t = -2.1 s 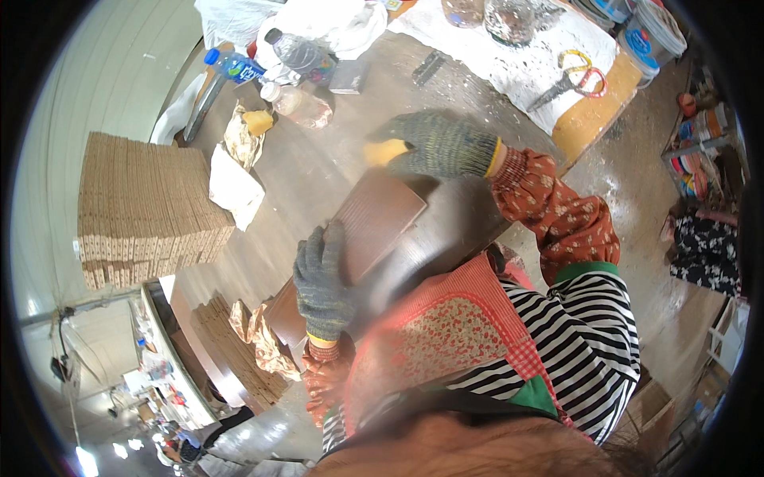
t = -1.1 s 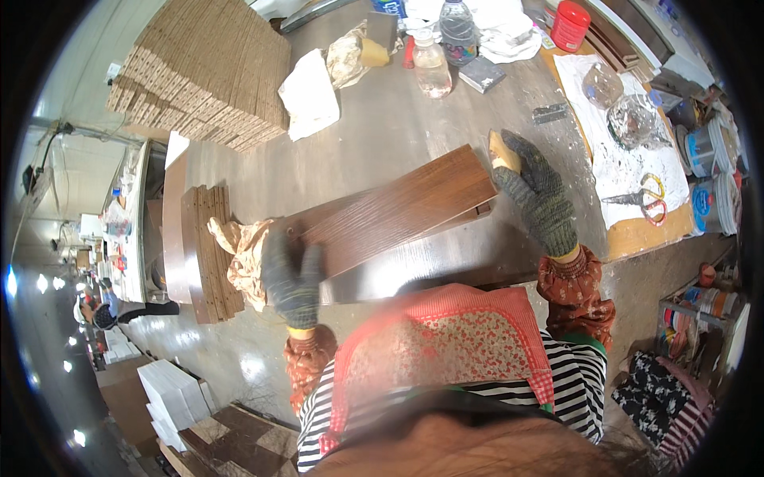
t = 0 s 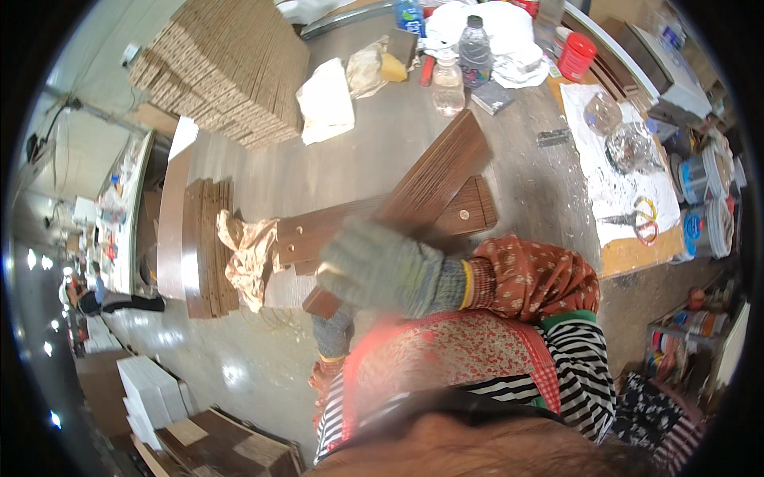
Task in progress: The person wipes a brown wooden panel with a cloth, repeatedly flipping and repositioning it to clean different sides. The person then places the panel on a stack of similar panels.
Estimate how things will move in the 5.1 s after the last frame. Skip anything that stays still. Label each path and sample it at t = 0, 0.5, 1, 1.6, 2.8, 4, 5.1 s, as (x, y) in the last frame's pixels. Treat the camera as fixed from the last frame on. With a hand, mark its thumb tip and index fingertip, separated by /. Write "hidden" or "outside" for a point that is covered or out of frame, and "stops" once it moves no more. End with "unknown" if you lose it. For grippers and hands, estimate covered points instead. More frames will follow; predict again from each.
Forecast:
brown wooden panel: (412, 203) (391, 223) (388, 223) (366, 230) (347, 235) (387, 211) (401, 219)
yellow sandpaper piece: (328, 271) (482, 121) (506, 100) (443, 119) (361, 216) (443, 200) (504, 181)
left hand: (353, 306)/(338, 288) (345, 308)/(333, 296) (340, 309)/(327, 296) (314, 312)/(315, 297) (407, 293)/(420, 264) (358, 255)/(358, 199) (356, 261)/(363, 207)
right hand: (365, 282)/(334, 263) (477, 152)/(459, 121) (499, 118)/(496, 85) (445, 138)/(439, 108) (373, 232)/(349, 211) (450, 224)/(437, 200) (507, 191)/(502, 163)

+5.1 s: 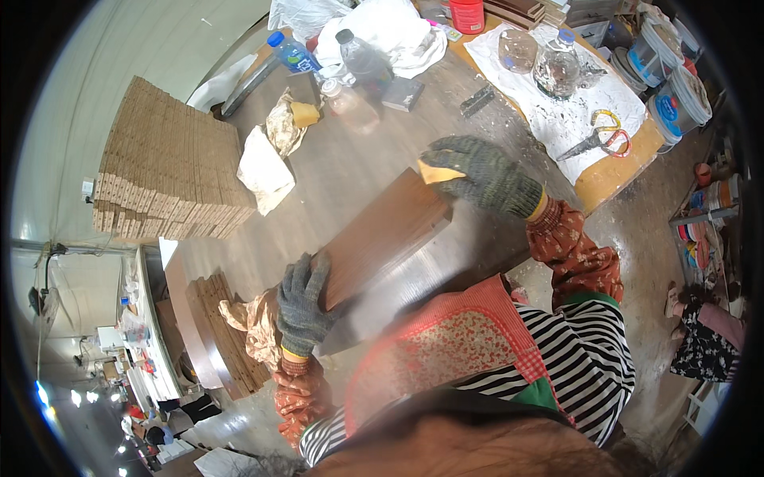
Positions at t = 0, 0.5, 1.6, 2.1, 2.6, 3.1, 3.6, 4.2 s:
brown wooden panel: (364, 250) (364, 251) (349, 261) (345, 267) (334, 276) stops
yellow sandpaper piece: (438, 173) (412, 160) (480, 118) stops
crumpled peach cloth: (255, 324) (255, 324) (259, 316) (268, 316) (282, 295) (263, 306) (277, 287) (285, 313)
left hand: (343, 302)/(324, 256) (332, 299)/(325, 272) (259, 307)/(230, 301) (255, 315)/(250, 318) (276, 309)/(266, 291) (271, 305)/(253, 296) (275, 300)/(261, 295) (289, 321)/(273, 324)
right hand: (446, 181)/(429, 157) (421, 158)/(403, 137) (428, 244)/(374, 192) (399, 271)/(355, 223) (381, 283)/(339, 243) stops

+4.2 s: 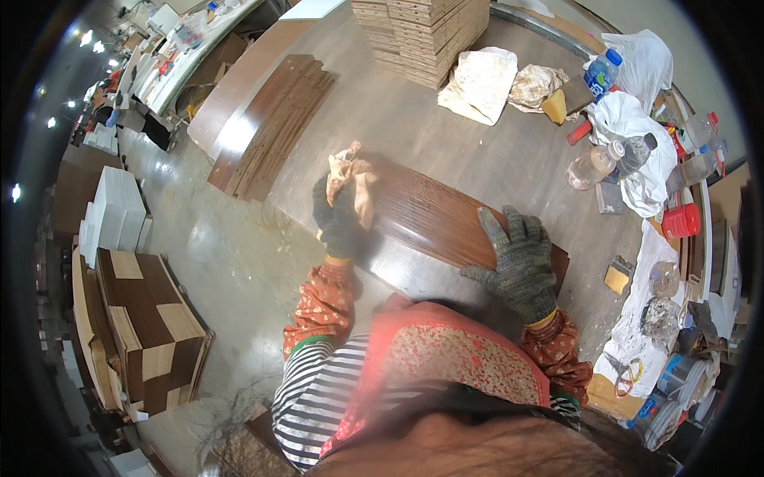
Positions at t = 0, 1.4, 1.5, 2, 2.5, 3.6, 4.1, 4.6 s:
brown wooden panel: (448, 223) (452, 221) (450, 221) (454, 220) (410, 192) (438, 208) (475, 232) (506, 237)
crumpled peach cloth: (351, 179) (363, 177) (371, 181) (327, 175) (511, 231) (495, 201) (574, 283) (471, 251)
left hand: (349, 191)/(333, 174) (369, 195)/(361, 173) (367, 205)/(367, 177) (327, 175)/(324, 165) (480, 263)/(485, 215) (381, 183)/(375, 148) (407, 179)/(422, 160) (410, 164)/(423, 161)
right hand: (468, 272)/(487, 211) (467, 269)/(487, 205) (466, 268)/(486, 205) (466, 266)/(488, 207) (491, 275)/(517, 222) (483, 217)/(493, 201) (562, 284)/(578, 282) (510, 312)/(515, 302)

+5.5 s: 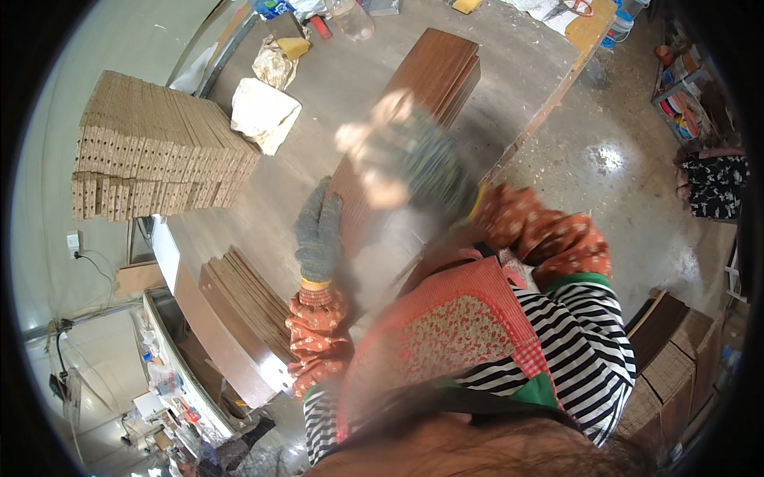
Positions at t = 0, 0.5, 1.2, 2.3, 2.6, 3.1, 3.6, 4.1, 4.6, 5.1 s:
brown wooden panel: (412, 95) (401, 118) (404, 121) (411, 113) (411, 118) (409, 116) (402, 135) (396, 141) (398, 142) (403, 136)
yellow sandpaper piece: (467, 5) (467, 5) (467, 5) (467, 5) (469, 2) outside (414, 201) (384, 242) (375, 242) (404, 203)
crumpled peach cloth: (375, 145) (359, 196) (498, 25) (403, 29) (401, 41) stops
left hand: (331, 203)/(324, 188) (332, 199)/(328, 181) (356, 191)/(324, 154) (414, 175)/(373, 120) (413, 175)/(373, 122) (421, 160)/(383, 114) (344, 205)/(336, 189) (346, 191)/(343, 175) (352, 190)/(346, 172) (356, 197)/(345, 172)
right hand: (382, 152)/(372, 142) (428, 228)/(397, 231) (486, 29)/(482, 21) (407, 28)/(403, 26) (444, 16)/outside (471, 9)/outside (432, 212)/(407, 196) (413, 254)/(387, 246) (410, 252)/(380, 247) (415, 237)/(386, 215)

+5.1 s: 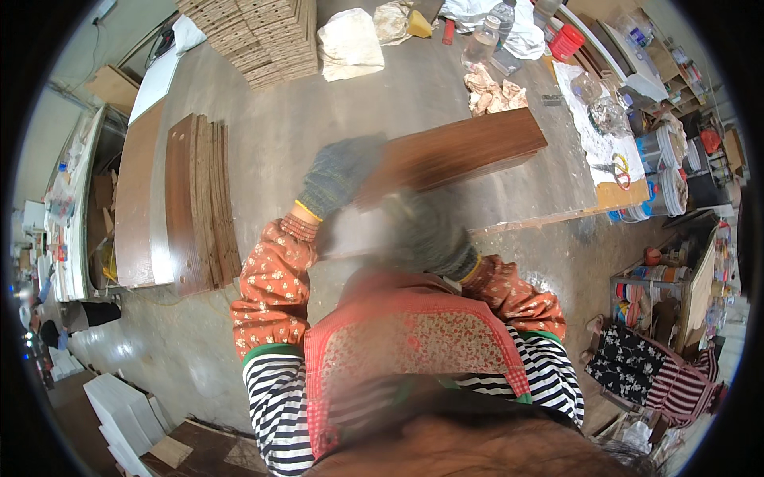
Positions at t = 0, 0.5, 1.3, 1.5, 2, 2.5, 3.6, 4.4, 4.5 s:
brown wooden panel: (444, 155) (440, 155) (438, 149) (431, 153) (418, 156) (412, 156) (431, 146) (423, 153) (437, 146)
yellow sandpaper piece: (408, 200) (457, 190) (514, 166) (527, 161) (560, 155) (554, 142) (587, 136) stops
crumpled peach cloth: (493, 92) (493, 92) (493, 92) (493, 92) (493, 92) (493, 92) (553, 100) (481, 135) (532, 125)
left hand: (371, 166)/(381, 142) (363, 160)/(370, 145) (350, 159)/(355, 147) (347, 159)/(351, 148) (331, 161)/(334, 149) (323, 165)/(327, 150) (353, 162)/(354, 143) (378, 150)/(381, 135) (380, 149)/(382, 134)
right hand: (391, 232)/(385, 198) (450, 212)/(449, 181) (451, 195)/(441, 176) (518, 176)/(518, 157) (539, 166)/(544, 141) (545, 151)/(555, 129) (554, 91)/(555, 79) (469, 143)/(469, 128) (507, 131)/(508, 121)

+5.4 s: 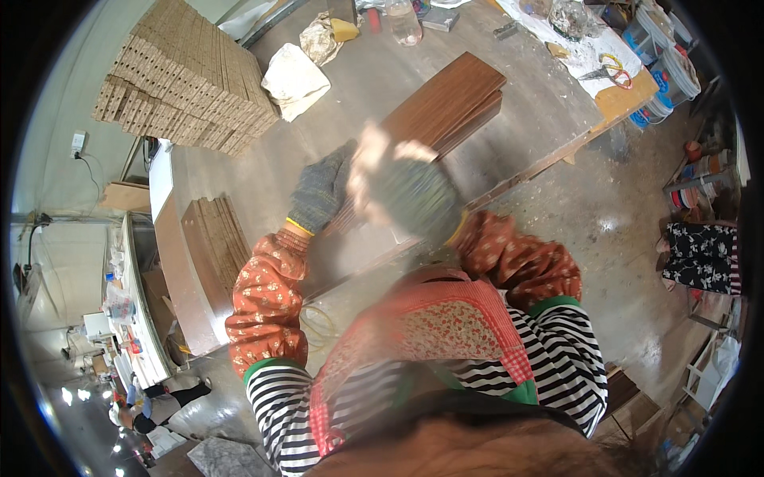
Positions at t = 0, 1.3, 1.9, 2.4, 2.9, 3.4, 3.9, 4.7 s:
brown wooden panel: (412, 125) (414, 131) (414, 132) (419, 139) (407, 127) (394, 146) (396, 139) (393, 157)
crumpled peach cloth: (380, 167) (615, 155) (567, 100) (547, 57) (524, 18) (420, 74) outside outside
small clear plastic bottle: (402, 20) (402, 20) (402, 20) (402, 20) (402, 20) (402, 20) (402, 20) outside
left hand: (347, 172)/(352, 147) (346, 164)/(347, 147) (345, 177)/(336, 151) (397, 190)/(385, 136) (375, 179)/(369, 138) (373, 169)/(358, 145) (360, 191)/(340, 179) (326, 235)/(310, 224)
right hand: (378, 176)/(378, 165) (586, 130)/(588, 123) (563, 85)/(563, 81) (543, 58)/(535, 55) (522, 15)/(515, 3) (443, 89)/(417, 77) outside outside

